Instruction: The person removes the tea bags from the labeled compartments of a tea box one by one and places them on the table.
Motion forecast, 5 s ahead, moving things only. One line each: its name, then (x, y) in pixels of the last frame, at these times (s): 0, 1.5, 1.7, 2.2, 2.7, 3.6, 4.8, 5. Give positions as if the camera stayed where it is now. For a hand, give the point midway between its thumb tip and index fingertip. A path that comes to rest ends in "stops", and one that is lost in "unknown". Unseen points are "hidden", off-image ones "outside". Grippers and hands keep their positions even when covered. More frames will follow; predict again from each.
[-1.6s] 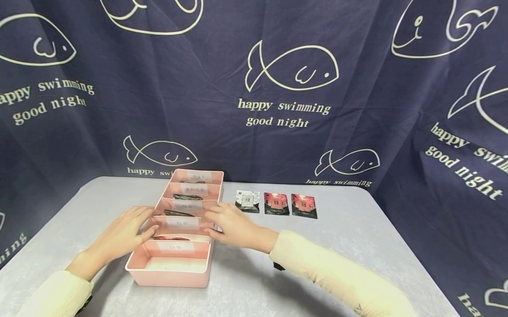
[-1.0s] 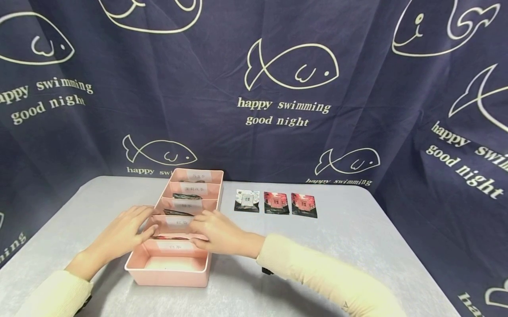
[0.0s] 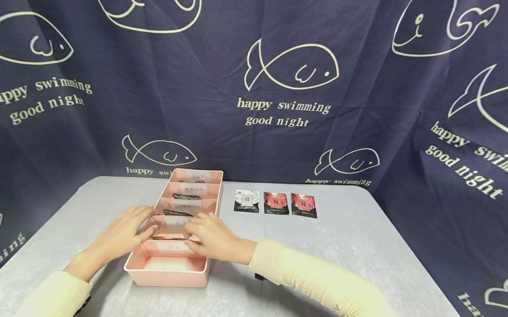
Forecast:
red tea bag: (171, 238) (172, 236) (174, 234) (177, 229) (191, 222) (245, 199) (312, 197) (321, 198)
right hand: (190, 241) (193, 233) (194, 230) (200, 221) (213, 207) (263, 186) (331, 186) (341, 188)

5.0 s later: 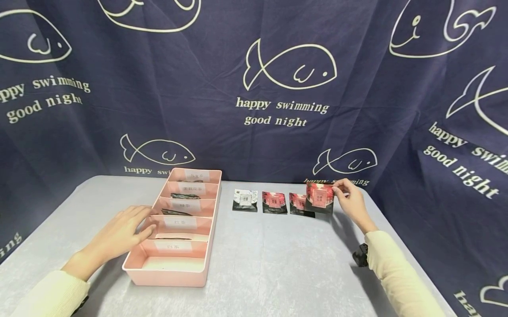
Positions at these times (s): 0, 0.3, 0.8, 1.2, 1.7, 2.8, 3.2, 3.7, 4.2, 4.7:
red tea bag: (319, 197) (329, 200) (331, 203) (330, 205) stops
right hand: (340, 188) (348, 191) (350, 195) (350, 193) (349, 197) (307, 196) (285, 203) (255, 215) (228, 222) (205, 229)

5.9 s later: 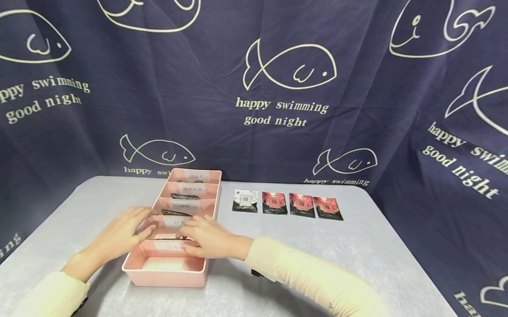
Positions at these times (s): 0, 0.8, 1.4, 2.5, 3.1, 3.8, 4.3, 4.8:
red tea bag: (169, 239) (170, 238) (170, 236) (183, 219) (209, 205) (238, 220) (241, 225) (242, 224)
right hand: (184, 243) (183, 244) (186, 238) (199, 210) (228, 197) (253, 212) (255, 218) (258, 216)

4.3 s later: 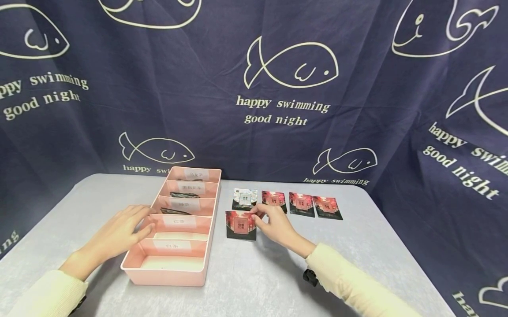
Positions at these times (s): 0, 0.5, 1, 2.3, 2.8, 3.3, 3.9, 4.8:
right hand: (255, 217) (258, 215) (257, 214) (245, 206) (221, 207) (203, 206) (191, 208) (190, 208)

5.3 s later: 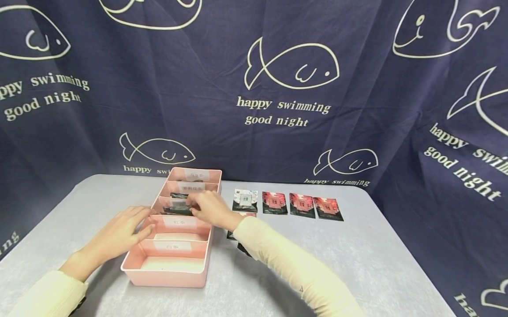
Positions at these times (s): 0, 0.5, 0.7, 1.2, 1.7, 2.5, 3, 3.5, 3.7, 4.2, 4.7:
green tea bag: (178, 210) (179, 209) (181, 208) (186, 204) (196, 193) (239, 197) (264, 209) (274, 223) (274, 227) stops
right hand: (193, 208) (194, 206) (196, 204) (200, 196) (209, 186) (252, 188) (277, 201) (288, 214) (288, 218) stops

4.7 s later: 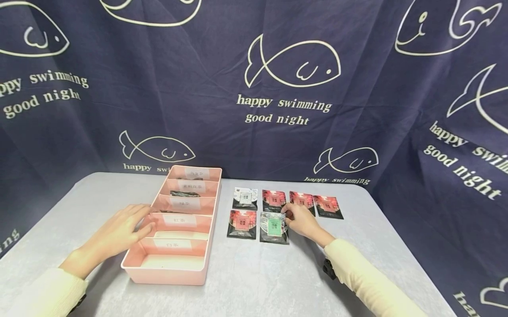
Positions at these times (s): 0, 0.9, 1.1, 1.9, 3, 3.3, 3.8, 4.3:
right hand: (288, 217) (276, 208) (265, 209) (221, 209) (194, 214) stops

